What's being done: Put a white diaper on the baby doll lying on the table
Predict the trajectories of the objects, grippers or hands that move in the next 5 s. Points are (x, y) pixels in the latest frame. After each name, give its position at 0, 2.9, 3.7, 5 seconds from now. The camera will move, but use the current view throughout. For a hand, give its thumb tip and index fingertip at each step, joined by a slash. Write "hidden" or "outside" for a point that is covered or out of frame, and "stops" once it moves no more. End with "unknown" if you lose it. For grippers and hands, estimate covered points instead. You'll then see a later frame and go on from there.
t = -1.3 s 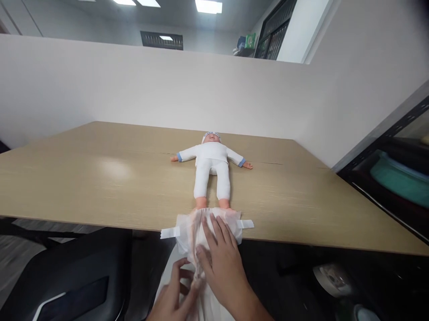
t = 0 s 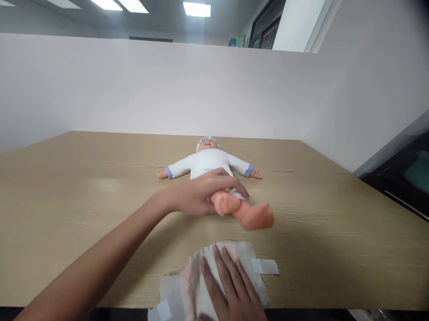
white diaper with orange print: (211, 290) (210, 212) (210, 212) (208, 178)
left hand: (229, 210)/(247, 203) (193, 230)/(200, 208) (177, 229)/(199, 224) (198, 154)/(201, 164)

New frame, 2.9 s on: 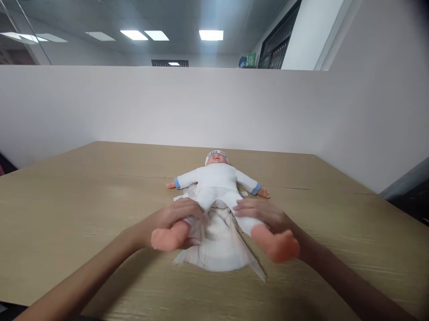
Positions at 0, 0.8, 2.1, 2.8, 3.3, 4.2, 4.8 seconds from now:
white diaper with orange print: (217, 228) (217, 228) (217, 191) (214, 199) (217, 202) (216, 207) (215, 206)
left hand: (200, 246)/(208, 224) (185, 243)/(206, 241) (208, 167)/(210, 176) (204, 171)/(209, 182) (204, 173)/(202, 175) (244, 196)/(242, 192) (243, 201)/(240, 193)

